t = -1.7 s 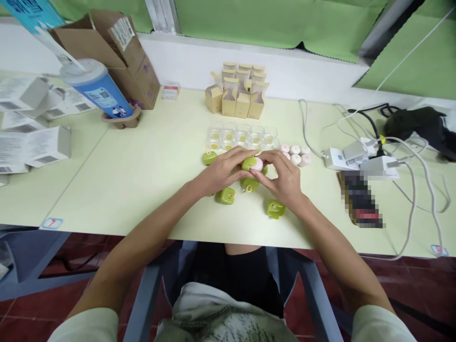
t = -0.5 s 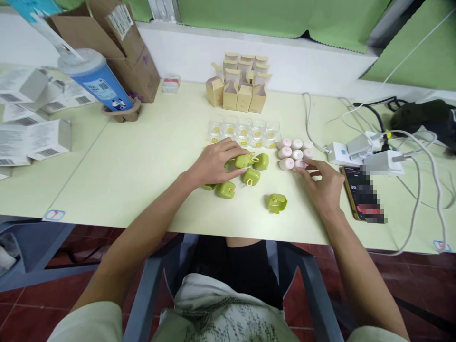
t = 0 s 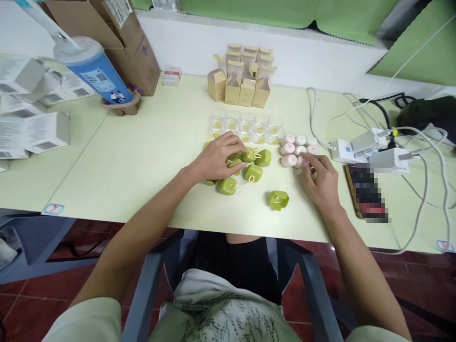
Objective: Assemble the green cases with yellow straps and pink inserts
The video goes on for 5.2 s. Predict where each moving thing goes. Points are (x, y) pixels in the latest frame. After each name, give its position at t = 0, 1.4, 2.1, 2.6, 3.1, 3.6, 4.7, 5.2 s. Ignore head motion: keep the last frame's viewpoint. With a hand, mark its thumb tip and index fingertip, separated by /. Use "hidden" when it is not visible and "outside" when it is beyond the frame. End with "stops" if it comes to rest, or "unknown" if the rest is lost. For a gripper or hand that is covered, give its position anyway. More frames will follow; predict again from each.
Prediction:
pink insert: hidden hidden hidden (262, 160) (330, 154) (313, 161) stops
green case: (263, 158) (265, 154) (254, 154) (251, 159) (238, 141) (235, 140) (229, 128) hidden
green case: (253, 173) (253, 173) (253, 173) (253, 173) (253, 173) (253, 173) (253, 175) (278, 148)
green case: hidden (232, 151) (232, 151) (232, 151) (232, 151) (232, 151) (232, 151) (254, 165)
left hand: (246, 164)/(248, 158) (230, 136)/(229, 143) (258, 162)/(269, 138) (256, 159)/(257, 148) (237, 137)/(240, 131) (235, 134)/(236, 130) (229, 132)/(229, 122) (251, 170)/(257, 154)
right hand: (304, 164)/(298, 155) (268, 162)/(263, 148) (259, 163)/(257, 148) (258, 163)/(256, 155) (323, 154)/(330, 151) (311, 164)/(314, 159) (256, 182)/(244, 171) (273, 160)/(282, 134)

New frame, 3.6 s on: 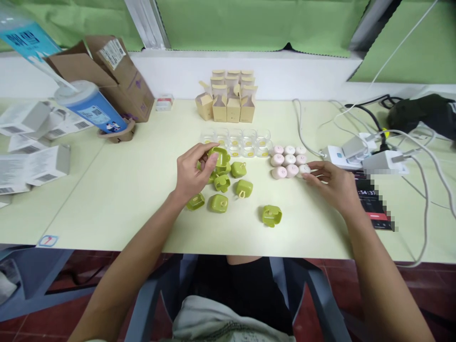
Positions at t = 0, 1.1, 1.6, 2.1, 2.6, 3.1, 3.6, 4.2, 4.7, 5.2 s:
pink insert: hidden hidden hidden (262, 170) (246, 183) (242, 180) (244, 177) (248, 169) (316, 164) (309, 182)
green case: (219, 158) (215, 146) hidden hidden hidden hidden hidden hidden hidden hidden
green case: (244, 188) (244, 189) (262, 162) (252, 171) (237, 182) (235, 181) (236, 174) (238, 166) (230, 167) (226, 161)
green case: (221, 167) (221, 167) (243, 179) (240, 195) stops
left hand: (218, 152)/(221, 148) (215, 149)/(215, 140) (240, 185)/(246, 168) (243, 183)/(246, 170) (246, 187)/(249, 169) (235, 176)/(250, 164) (235, 174)/(250, 158) (237, 176)/(242, 151) (234, 174)/(233, 157) (229, 171)/(227, 153)
right hand: (303, 173)/(307, 167) (249, 196)/(235, 185) (259, 175)/(265, 147) (246, 182)/(255, 165) (240, 187)/(243, 177) (242, 185)/(239, 179) (242, 180)/(239, 174) (244, 178)/(248, 166) (311, 172)/(324, 156) (305, 185)/(314, 180)

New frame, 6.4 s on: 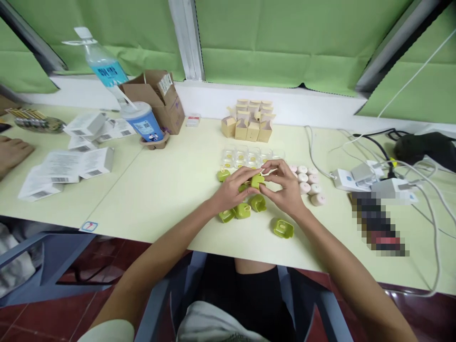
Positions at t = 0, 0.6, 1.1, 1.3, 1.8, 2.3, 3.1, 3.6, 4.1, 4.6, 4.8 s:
green case: (282, 228) (282, 228) (282, 228) (282, 228) (282, 228) (283, 228) (301, 218) (270, 225) (266, 232) (267, 231) (262, 227)
green case: (257, 181) (261, 184) (262, 187) (261, 185) (211, 182) (217, 189) (217, 194) stops
left hand: (260, 193)/(266, 167) (262, 197)/(270, 170) (263, 201)/(270, 176) (264, 199)/(268, 176) (219, 187)/(219, 171) (218, 196)/(217, 184) (219, 200)/(216, 186) (269, 236)/(274, 210) (269, 243)/(278, 217) (275, 240)/(275, 212) (269, 233)/(270, 211)
right hand: (257, 182)/(257, 184) (258, 189)/(262, 186) (259, 194)/(262, 190) (266, 192)/(268, 189) (302, 209)/(303, 211) (274, 235)/(274, 218) (292, 219)/(292, 205) (268, 227)/(276, 211) (268, 229)/(266, 231) (263, 233)/(267, 230) (271, 230)/(275, 227)

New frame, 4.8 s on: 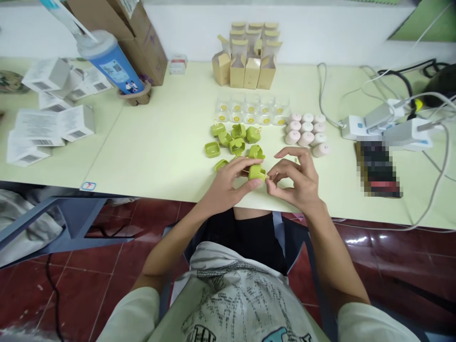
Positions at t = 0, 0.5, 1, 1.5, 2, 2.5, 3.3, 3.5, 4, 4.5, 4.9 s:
green case: (256, 173) (205, 159) (215, 160) (218, 156) (218, 156) (218, 156) (218, 156) (218, 156) (218, 156) (216, 156) (215, 162)
green case: (239, 163) (239, 163) (235, 168) (253, 168) (254, 175) (252, 178) (238, 179) (240, 178) (220, 180) (216, 181) (216, 181)
green case: (221, 166) (221, 166) (221, 166) (221, 166) (221, 166) (221, 166) (221, 166) (221, 166) (242, 166) stops
left hand: (263, 179)/(266, 159) (209, 166)/(201, 165) (215, 167)/(219, 148) (259, 187)/(263, 151) (262, 192)/(266, 163) (260, 192)/(258, 169) (235, 187)/(241, 171) (237, 186)/(241, 170) (216, 190)/(212, 174) (223, 160)/(224, 158) (211, 165)/(219, 163)
right hand: (267, 178)/(270, 175) (291, 158)/(289, 160) (236, 174)/(220, 171) (255, 175)/(256, 171) (256, 178)/(255, 175) (255, 182)/(258, 179) (294, 154)/(298, 160) (251, 185)/(255, 174) (251, 176)/(248, 167) (297, 171)/(287, 169) (299, 159)/(292, 155)

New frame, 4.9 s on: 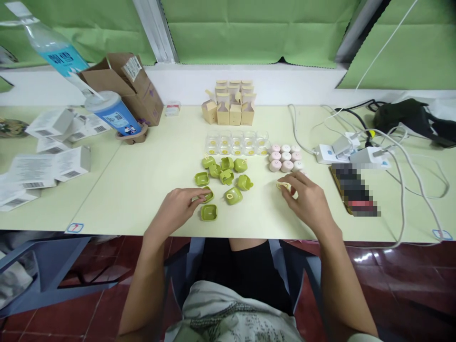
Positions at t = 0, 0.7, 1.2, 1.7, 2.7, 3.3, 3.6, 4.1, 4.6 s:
green case: (206, 195) (206, 195) (197, 196) (194, 198) hidden (206, 194) (201, 199) stops
green case: (208, 213) (201, 214) (213, 207) (214, 200) (209, 193) (217, 192) (216, 194) (217, 199) (216, 199)
left hand: (203, 197)/(210, 193) (205, 186)/(204, 186) (193, 188)/(200, 187) (196, 208)/(196, 207) (195, 188)/(199, 187) (203, 201)/(209, 202) (193, 192)/(199, 193) (195, 184)/(198, 184) (190, 183)/(195, 186)
right hand: (282, 186)/(277, 182) (209, 223)/(207, 223) (219, 215)/(218, 217) (224, 209)/(213, 211) (217, 198)/(216, 203) (221, 199)/(221, 201) (215, 201)/(219, 204) (220, 191)/(218, 195) (238, 191)/(234, 194)

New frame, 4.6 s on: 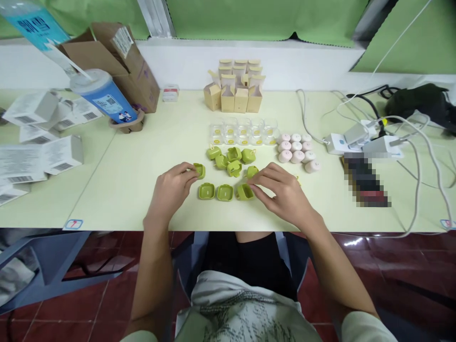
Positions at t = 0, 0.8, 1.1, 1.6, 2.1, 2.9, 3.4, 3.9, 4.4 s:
green case: (245, 192) (257, 185) (257, 191) (249, 198) (253, 199) (225, 180) (226, 187) (222, 177) (220, 180)
green case: (198, 171) (211, 174) (217, 173) (217, 173) (217, 173) hidden hidden (209, 177) (208, 179)
left hand: (196, 175)/(201, 178) (208, 180)/(210, 184) (241, 201)/(245, 174) (255, 209)/(254, 188) (259, 213)/(262, 190) (227, 190)/(226, 170) (220, 193)/(224, 175) (210, 181)/(216, 177) (211, 183)/(216, 177)
right hand: (251, 184)/(245, 186) (254, 196)/(256, 177) (254, 203)/(258, 195) (255, 196)/(252, 200) (256, 200)/(256, 202) (275, 186)/(280, 190) (239, 188)/(231, 198) (225, 186)/(222, 189) (223, 184)/(218, 182)

